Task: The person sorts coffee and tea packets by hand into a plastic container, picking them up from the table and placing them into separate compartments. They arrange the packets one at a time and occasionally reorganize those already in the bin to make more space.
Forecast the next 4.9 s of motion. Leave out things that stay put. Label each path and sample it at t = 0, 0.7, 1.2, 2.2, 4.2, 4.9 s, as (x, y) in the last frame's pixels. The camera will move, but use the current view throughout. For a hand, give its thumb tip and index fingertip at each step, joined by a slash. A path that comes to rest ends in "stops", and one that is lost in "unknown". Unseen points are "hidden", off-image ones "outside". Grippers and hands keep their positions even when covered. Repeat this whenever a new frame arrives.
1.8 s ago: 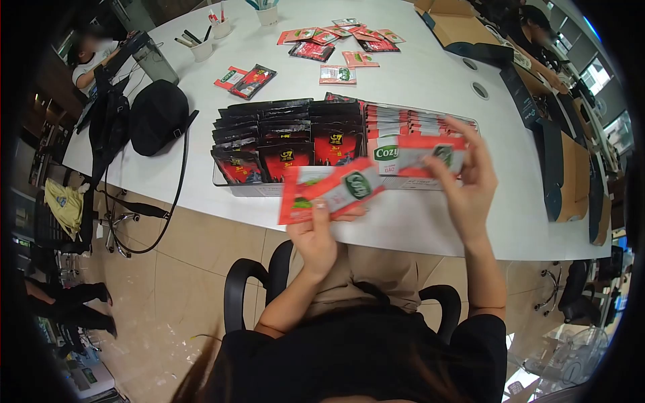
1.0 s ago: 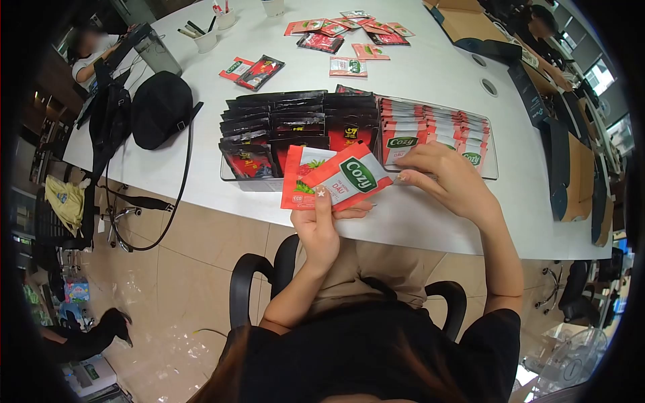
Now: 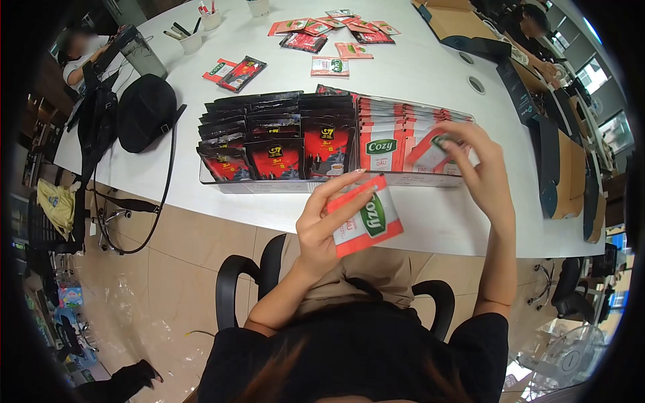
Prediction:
red Cozy tea packet: (365, 216) (380, 202) (390, 208) (424, 154) stops
left hand: (372, 219)/(369, 187) (370, 214)/(370, 187) (367, 217)/(381, 199) (386, 213)/(397, 191) outside (351, 195)/(344, 177)
right hand: (449, 147)/(441, 127) (417, 176)/(416, 167) (404, 204)/(407, 183) (436, 188)/(429, 164) unknown

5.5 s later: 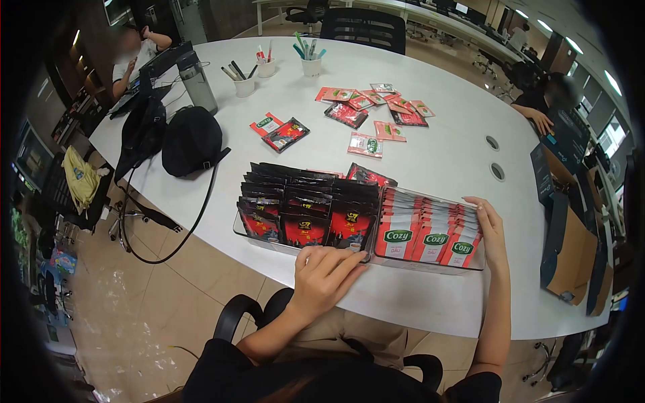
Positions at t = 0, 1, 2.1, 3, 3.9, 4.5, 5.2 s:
clear bin of black coffee packets: (307, 213) (307, 222) (308, 224) (311, 220) (327, 209) stops
black and red coffee packet: (370, 176) (370, 176) (349, 118) (284, 135) (261, 191) (466, 261) (455, 267)
left hand: (361, 268)/(362, 254) (360, 270)/(357, 259) (360, 270)/(359, 257) (354, 276)/(356, 261) (315, 283)/(294, 263) (376, 268)/(370, 260) (401, 281)/(404, 249)
right hand: (479, 204)/(465, 203) (475, 203)/(461, 209) (356, 124)/(367, 119) (293, 137)/(295, 123) (315, 200)/(320, 164) (453, 276)/(464, 271) (445, 280)/(457, 273)

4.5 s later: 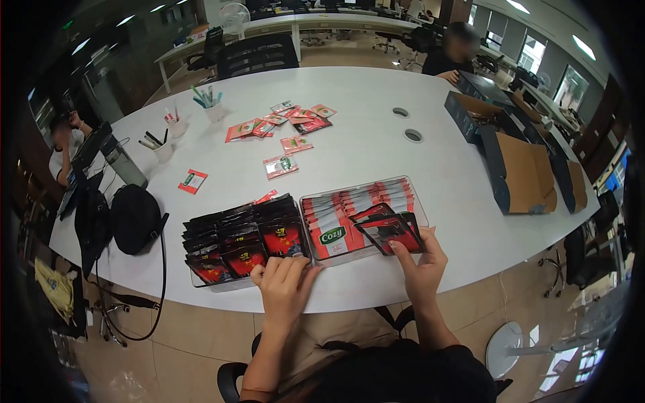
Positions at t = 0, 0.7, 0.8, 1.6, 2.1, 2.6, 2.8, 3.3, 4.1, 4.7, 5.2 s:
black and red coffee packet: (386, 229) (383, 237) (358, 266) (350, 289) (320, 267) (231, 295) (229, 291) (245, 291) (340, 217) (281, 243) hidden
black and red coffee packet: hidden hidden hidden hidden (316, 284) (272, 283) (267, 293) (275, 298) (250, 264) (258, 259) (278, 251)
black and red coffee packet: hidden hidden hidden hidden hidden hidden hidden hidden (244, 290) (256, 284) (278, 265)
left hand: (317, 268)/(308, 263) (345, 270)/(329, 242) (345, 278)/(336, 249) (354, 311)/(359, 277) (282, 315)/(273, 292) (264, 313)/(255, 297) (259, 314)/(250, 297) (270, 316)/(268, 300) (223, 289)/(205, 272) (227, 288)/(211, 269) (239, 286)/(220, 269)
right hand: (390, 246)/(397, 237) (388, 253)/(394, 242) (374, 273)/(369, 265) (359, 289)/(383, 267) (350, 261)/(360, 242) (257, 314)/(235, 310) (257, 320)/(236, 312) (260, 319)/(246, 307) (366, 217)/(369, 198) (308, 229)/(276, 206) (313, 247)/(257, 182)

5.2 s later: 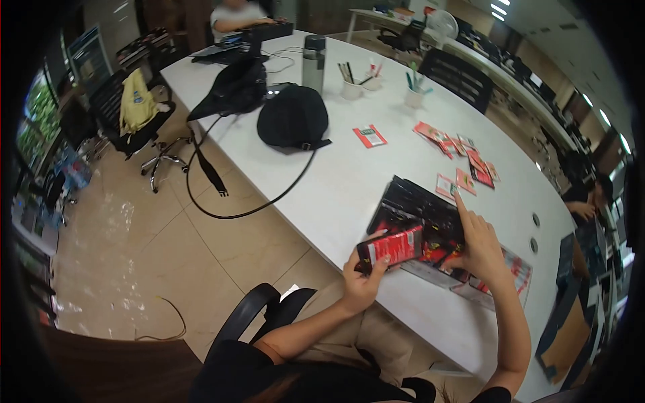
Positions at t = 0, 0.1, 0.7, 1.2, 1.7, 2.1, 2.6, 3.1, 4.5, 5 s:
black and red coffee packet: (393, 248) (395, 249) (473, 242) (463, 262) (469, 263) (468, 259) (483, 237) (491, 217) (476, 237) (454, 261)
black and red coffee packet: (382, 257) (386, 257) (412, 257) (412, 256) (418, 260) (419, 262) (416, 261) (351, 214) (397, 253) (397, 252)
left hand: (383, 258)/(376, 231) (384, 260)/(377, 234) (421, 272)/(413, 233) (416, 265)/(418, 251) (421, 266)/(423, 254) (422, 266)/(425, 255) (420, 266)/(423, 253) (360, 217)/(297, 188) (396, 242)/(397, 244) (396, 242)/(398, 246)
right hand: (447, 272)/(460, 196) (451, 268)/(463, 197) (478, 240)/(486, 231) (468, 263)/(477, 252) (469, 282)/(482, 264) (465, 268)/(479, 262) (485, 235)/(485, 232) (496, 220)/(506, 193) (503, 246)/(496, 238) (483, 254)/(471, 252)

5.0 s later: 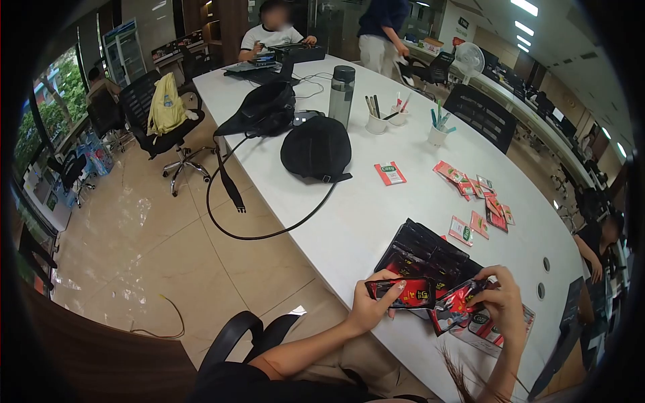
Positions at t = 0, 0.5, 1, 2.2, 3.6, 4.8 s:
black and red coffee packet: (457, 305) (404, 351) (404, 351) (403, 350) (450, 288) hidden
black and red coffee packet: (401, 293) (402, 292) (404, 291) (389, 283) (385, 279) (480, 300)
left hand: (401, 283)/(402, 287) (400, 282)/(401, 283) (401, 279)/(400, 282) (377, 269)/(384, 275) (372, 266)/(379, 262) (370, 387)/(414, 358)
right hand: (485, 301)/(473, 298) (440, 320)/(446, 301) (473, 303)/(480, 292) (396, 357)/(424, 338) (444, 306)/(470, 249) (485, 299)/(493, 289)

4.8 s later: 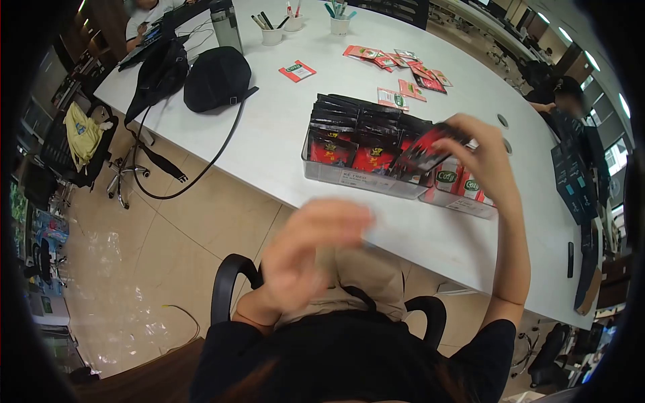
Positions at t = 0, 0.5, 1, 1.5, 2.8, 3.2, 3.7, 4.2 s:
black and red coffee packet: (431, 148) (411, 160) stops
left hand: (317, 276)/(356, 219) (212, 396)/outside (225, 392)/outside unknown
right hand: (437, 146)/(441, 133) (405, 176)/(399, 106) unknown

